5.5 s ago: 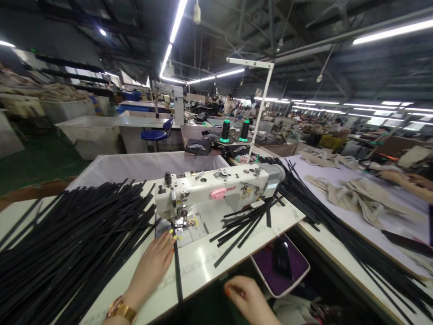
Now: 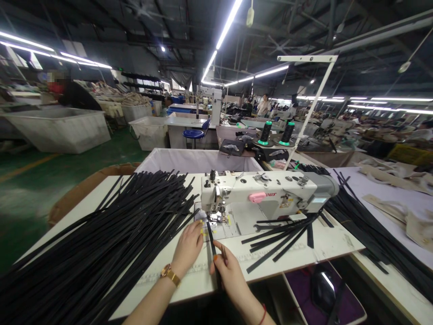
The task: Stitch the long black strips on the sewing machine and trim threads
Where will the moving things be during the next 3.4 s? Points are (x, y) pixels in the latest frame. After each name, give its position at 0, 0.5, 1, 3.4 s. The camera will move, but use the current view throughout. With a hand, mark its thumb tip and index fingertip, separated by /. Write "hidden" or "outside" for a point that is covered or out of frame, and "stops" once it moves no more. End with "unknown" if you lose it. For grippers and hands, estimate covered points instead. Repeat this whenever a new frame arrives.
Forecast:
small metal thread snips: (224, 255) (219, 241) (218, 240) (232, 259)
left hand: (200, 234)/(205, 224) (204, 236)/(210, 228) (204, 237)/(211, 228) (194, 212)/(192, 216)
right hand: (216, 254)/(214, 242) (212, 244)/(206, 241) (210, 243)/(205, 243) (222, 257)/(223, 252)

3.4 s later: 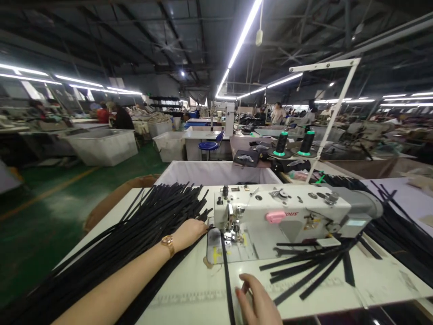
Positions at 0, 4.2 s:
left hand: (207, 230)/(205, 234) (223, 262)/(225, 247)

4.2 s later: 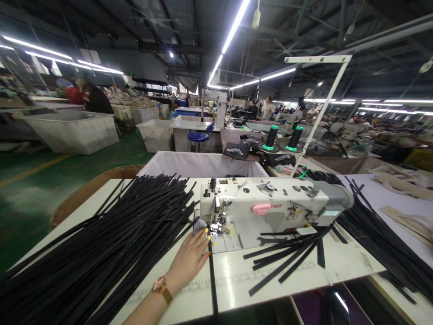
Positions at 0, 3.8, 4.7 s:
small metal thread snips: hidden (238, 315) (221, 278)
long black strip: (212, 278) (211, 277) (209, 243)

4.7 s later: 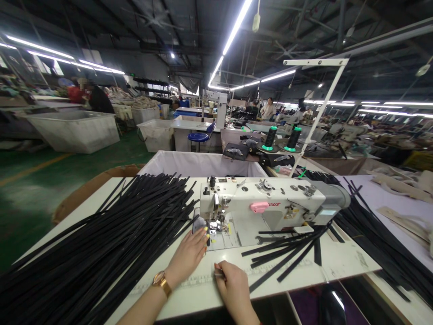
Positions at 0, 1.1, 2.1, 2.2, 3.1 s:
long black strip: (208, 240) (203, 222) (204, 224) (204, 225) (200, 231)
left hand: (205, 247)/(210, 237) (201, 219)/(207, 219) unknown

